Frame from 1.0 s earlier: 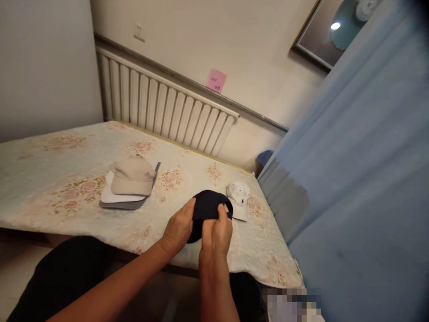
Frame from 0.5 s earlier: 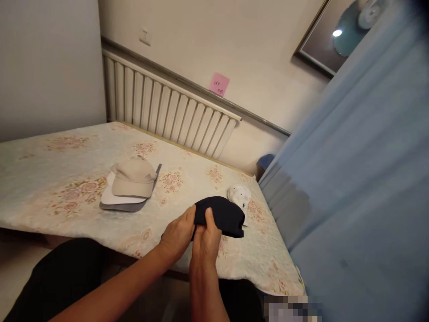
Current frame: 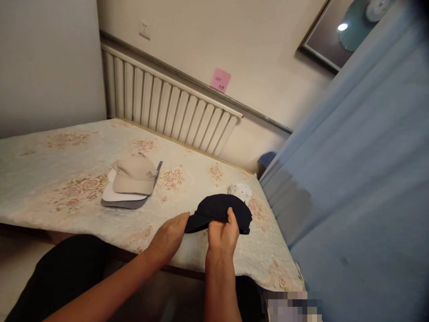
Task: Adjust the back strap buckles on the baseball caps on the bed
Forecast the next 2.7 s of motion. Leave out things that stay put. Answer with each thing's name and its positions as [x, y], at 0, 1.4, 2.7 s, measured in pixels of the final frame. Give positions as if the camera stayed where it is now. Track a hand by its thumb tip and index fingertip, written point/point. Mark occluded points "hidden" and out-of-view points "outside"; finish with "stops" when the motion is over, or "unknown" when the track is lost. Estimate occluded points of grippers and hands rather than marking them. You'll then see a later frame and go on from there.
black baseball cap: [220, 211] [207, 210] [207, 213]
left hand: [181, 225]/[191, 215] [187, 223]/[192, 212] [175, 218]/[181, 224]
right hand: [229, 205]/[223, 199] [242, 212]/[225, 201] [219, 216]/[224, 205]

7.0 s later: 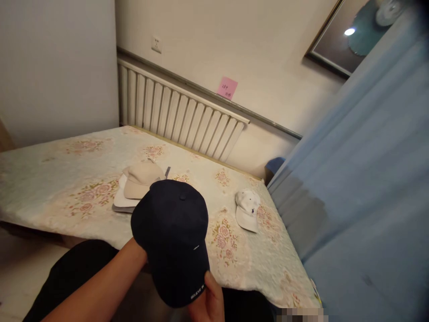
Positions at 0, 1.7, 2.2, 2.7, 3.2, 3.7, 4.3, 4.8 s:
black baseball cap: [173, 234] [189, 220] [188, 209] [193, 213] [193, 216] [194, 219] [201, 222] [200, 218]
right hand: [206, 270]/[197, 259] [206, 239]/[206, 235] [189, 245]/[208, 222] [207, 235]/[213, 213] [213, 225]/[213, 211] [219, 222]/[219, 205] [227, 225]/[229, 210] [227, 227]/[227, 208]

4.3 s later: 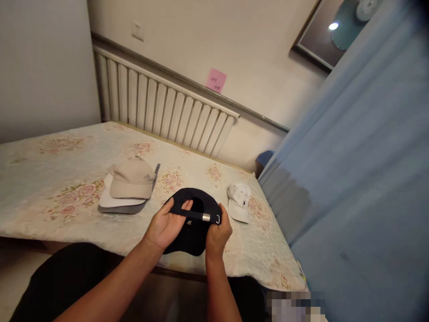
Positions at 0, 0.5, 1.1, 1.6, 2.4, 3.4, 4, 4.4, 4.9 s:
black baseball cap: [192, 217] [191, 213] [181, 209] [180, 210] [187, 208] [192, 214] [189, 222] [189, 222] [197, 233]
left hand: [174, 199]/[181, 191] [170, 196]/[181, 188] [189, 204]/[196, 196] [177, 202]/[186, 196] [191, 208]/[191, 198] [149, 199]/[183, 192] [175, 207]/[187, 204] [177, 205]/[188, 204] [187, 213]/[198, 215]
right hand: [218, 218]/[220, 203] [218, 220]/[218, 202] [206, 221]/[207, 200] [207, 233]/[209, 210] [205, 225]/[209, 206] [207, 224]/[217, 209] [209, 227]/[214, 213] [209, 228]/[213, 218] [223, 226]/[209, 219]

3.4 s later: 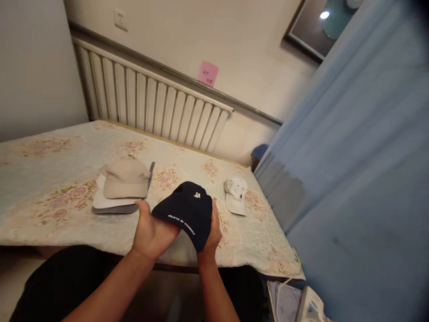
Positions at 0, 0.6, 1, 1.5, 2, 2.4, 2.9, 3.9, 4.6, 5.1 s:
black baseball cap: [188, 210] [186, 218] [187, 218] [194, 228] [204, 229] [197, 224] [187, 221] [183, 218] [186, 212] [198, 199]
left hand: [144, 198]/[178, 189] [171, 204]/[183, 201] [173, 202]/[184, 201] [184, 210]/[195, 211] [192, 203]/[203, 203] [185, 203]/[194, 201] [176, 201]/[185, 200] [173, 204]/[180, 202] [174, 201]/[179, 199] [174, 206]/[176, 203]
right hand: [205, 219]/[213, 204] [206, 222]/[211, 208] [206, 223]/[210, 212] [220, 220]/[206, 214] [230, 218]/[223, 211] unknown

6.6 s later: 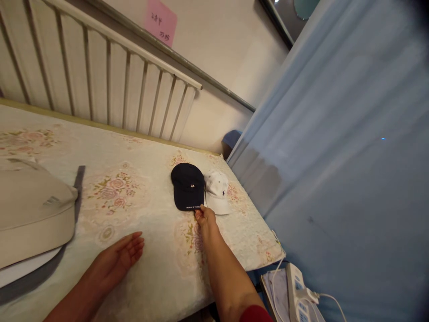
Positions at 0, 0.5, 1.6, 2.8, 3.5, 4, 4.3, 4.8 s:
beige baseball cap: [34, 211] [34, 211] outside [108, 216] [129, 272] [131, 291] [133, 291] [129, 284]
left hand: [136, 241]/[138, 234] [137, 241]/[139, 238] [60, 257]/[69, 248] [58, 230]/[81, 223] [87, 234]/[92, 230] [96, 236]/[99, 236] [98, 240]/[98, 239] [100, 240]/[97, 242]
right hand: [203, 202]/[201, 203] [202, 205]/[201, 207] [32, 262]/[22, 242] [137, 244]/[131, 228] [173, 290]/[163, 274] [183, 315]/[169, 292] [193, 269]/[184, 256] [141, 212]/[146, 213]

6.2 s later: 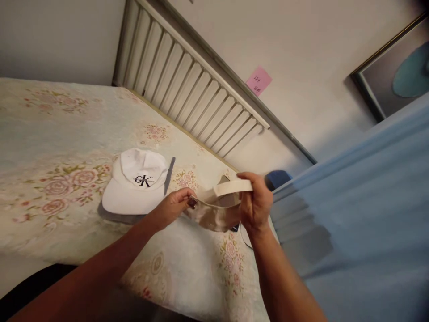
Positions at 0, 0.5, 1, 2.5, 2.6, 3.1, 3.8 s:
beige baseball cap: [216, 207] [201, 228] [196, 234] [197, 236] [196, 236] [197, 228] [193, 227]
left hand: [197, 201]/[195, 204] [201, 220]/[196, 219] [195, 220]/[196, 216] [198, 225]/[198, 219] [198, 224]/[197, 218] [194, 218]/[195, 214] [193, 215]/[193, 209]
right hand: [240, 186]/[234, 176] [212, 218]/[205, 219] [196, 220]/[199, 223] [194, 228]/[197, 216] [195, 229]/[197, 215] [211, 211]/[210, 211] [200, 216]/[203, 220]

